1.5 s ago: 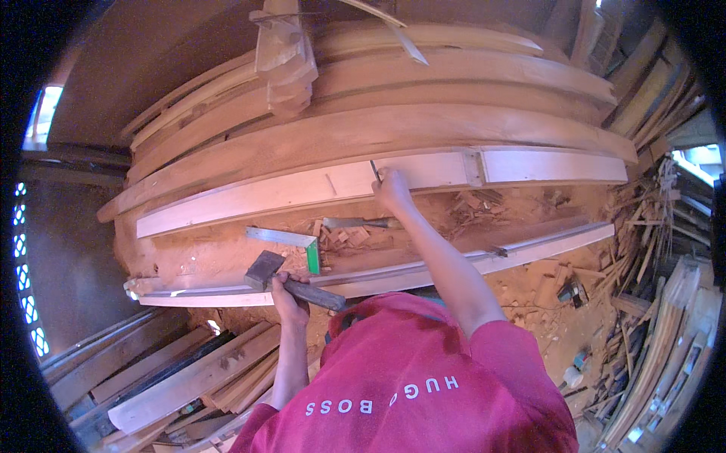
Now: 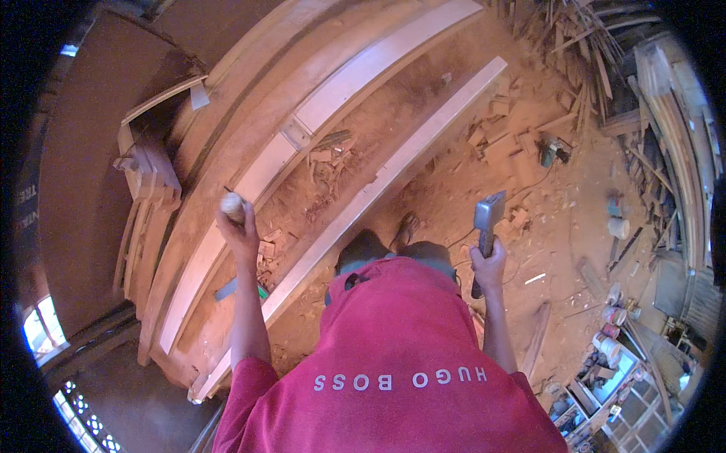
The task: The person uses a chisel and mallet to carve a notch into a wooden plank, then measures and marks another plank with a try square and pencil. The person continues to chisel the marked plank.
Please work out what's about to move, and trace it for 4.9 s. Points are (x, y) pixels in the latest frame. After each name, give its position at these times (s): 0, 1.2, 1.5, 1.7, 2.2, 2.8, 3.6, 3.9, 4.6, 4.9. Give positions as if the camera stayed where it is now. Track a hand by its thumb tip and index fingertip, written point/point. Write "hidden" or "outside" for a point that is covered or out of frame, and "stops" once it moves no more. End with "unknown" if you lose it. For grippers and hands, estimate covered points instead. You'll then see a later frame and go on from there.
steel hatchet with dark wooden handle: (487, 226) (485, 220) (470, 216) (462, 213) (437, 198) (414, 157) (404, 117) (446, 147) (444, 156) (434, 150)
chisel with pale wooden handle: (236, 212) (338, 164) (341, 166) (340, 165) (341, 167) (343, 170) (333, 163) (348, 154) (364, 142) (358, 139)
left hand: (246, 204)/(235, 202) (357, 158)/(352, 156) (360, 158)/(355, 156) (361, 158)/(352, 154) (358, 160)/(353, 159) (364, 162)/(350, 154) (351, 156)/(345, 151) (366, 146)/(359, 144) (378, 138)/(373, 137) (377, 138)/(375, 135)
right hand: (472, 245)/(480, 245) (447, 232)/(461, 225) (433, 233)/(447, 223) (426, 233)/(441, 222) (410, 228)/(422, 207) (388, 201)/(412, 183) (383, 169)/(405, 144) (412, 184)/(431, 171) (413, 194)/(433, 178) (404, 195)/(423, 176)

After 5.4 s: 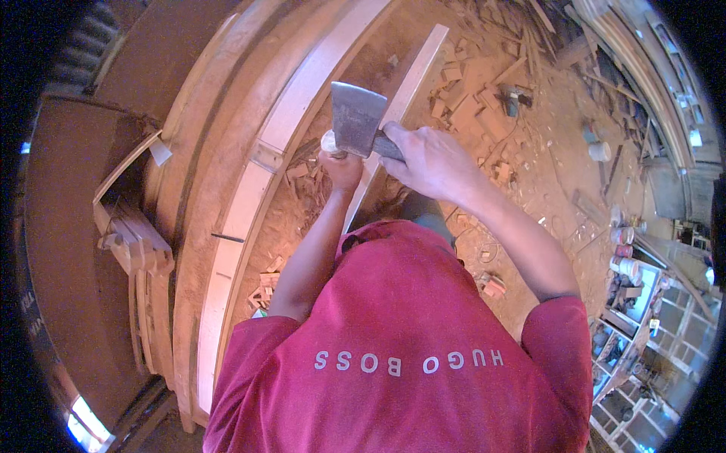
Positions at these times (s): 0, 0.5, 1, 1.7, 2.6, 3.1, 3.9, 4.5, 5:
steel hatchet with dark wooden handle: (365, 128) (359, 118) (371, 124) (395, 145) (345, 167) (439, 166) (444, 185) (436, 186) (432, 189)
chisel with pale wooden handle: (334, 147) (334, 150) (315, 157) (322, 172) (334, 184) (311, 175) (317, 180) stops
left hand: (357, 140)/(350, 133) (357, 142)/(350, 136) (324, 145)/(314, 141) (335, 162)/(327, 161) (354, 177)/(350, 174) (325, 157)/(318, 161) (331, 165)/(325, 168) (331, 163)/(325, 166) (332, 169)/(327, 172)
right hand: (384, 161)/(398, 143) (375, 157)/(384, 137) (376, 173)/(388, 145) (388, 189)/(397, 164) (374, 191)/(375, 167) (423, 200)/(432, 179) (428, 218)/(435, 198) (421, 219)/(429, 201) (416, 219)/(424, 209)

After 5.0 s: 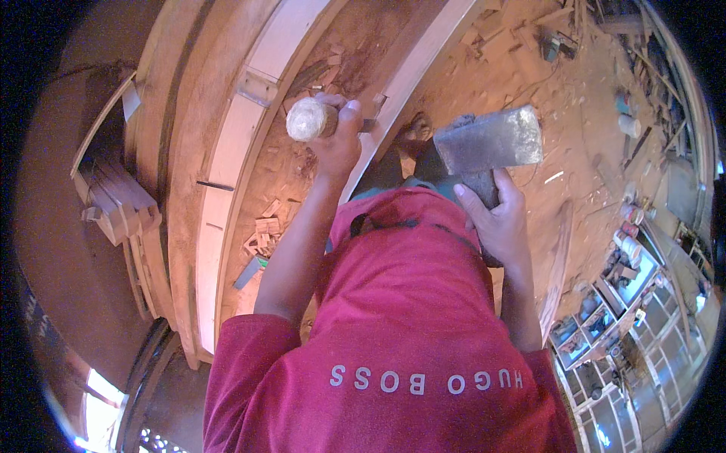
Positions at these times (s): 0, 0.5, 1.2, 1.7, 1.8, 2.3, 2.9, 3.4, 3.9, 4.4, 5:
steel hatchet with dark wooden handle: (484, 152) (464, 111) (294, 117) (495, 109) (503, 127) (507, 156) (499, 150) (495, 146) (498, 130) (457, 42) (362, 46)
chisel with pale wooden handle: (327, 121) (329, 123) (319, 123) (311, 123) (326, 105) (338, 85) (341, 82) (344, 79) (345, 82) (335, 86) (334, 93)
left hand: (350, 105)/(342, 108) (355, 106)/(347, 105) (357, 118)/(337, 99) (335, 101)/(329, 102) (348, 86)/(340, 88) (366, 71)/(351, 67) (369, 69)/(349, 60) (366, 65)/(351, 59) (371, 69)/(356, 64) (368, 76)/(338, 54) (379, 78)/(343, 58)
right hand: (458, 189)/(468, 174) (443, 169)/(458, 144) (391, 155)/(392, 115) (468, 169)/(485, 137) (475, 174)/(489, 148) (480, 188)/(490, 168) (475, 186)/(484, 170) (470, 184)/(482, 167) (470, 173)/(483, 161) (452, 117)/(470, 71) (422, 106)/(438, 74)

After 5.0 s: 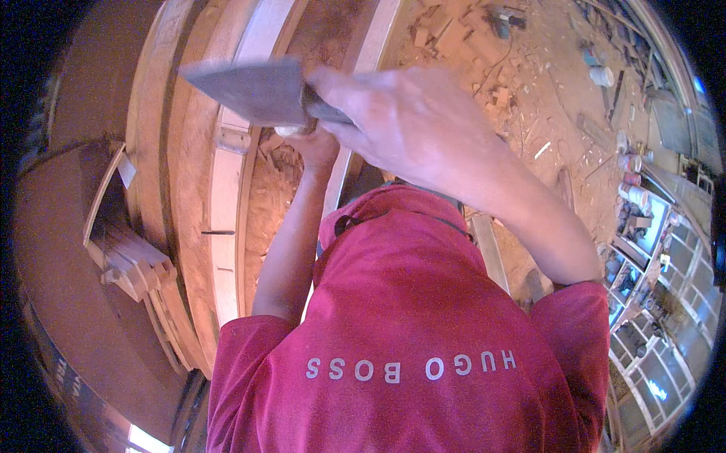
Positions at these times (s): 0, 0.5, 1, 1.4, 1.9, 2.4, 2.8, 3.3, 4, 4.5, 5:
steel hatchet with dark wooden handle: (272, 95) (394, 87) (427, 100) (424, 101) (426, 103) (425, 106) (424, 106) (319, 98) (260, 138) (262, 146) (313, 122)
chisel with pale wooden handle: (295, 129) (270, 148) (289, 141) (289, 141) (289, 143) (296, 123) (293, 137) (287, 151) (288, 149) (289, 148) (308, 141)
left hand: (329, 105)/(294, 96) (297, 121)/(290, 122) (306, 124)/(297, 124) (306, 123)/(296, 123) (307, 125)/(300, 127) (317, 106)/(306, 107) (309, 118)/(298, 119) (309, 129)/(289, 119) (331, 129)/(302, 114) (335, 127)/(307, 113) (330, 122)/(310, 109)
right hand: (331, 123)/(338, 93) (392, 149)/(404, 116) (414, 152)/(425, 122) (412, 153)/(424, 125) (414, 154)/(424, 125) (413, 157)/(426, 132) (413, 156)/(426, 131) (352, 156)/(361, 119) (327, 156)/(325, 126) (347, 155)/(339, 122) (363, 146)/(368, 122)

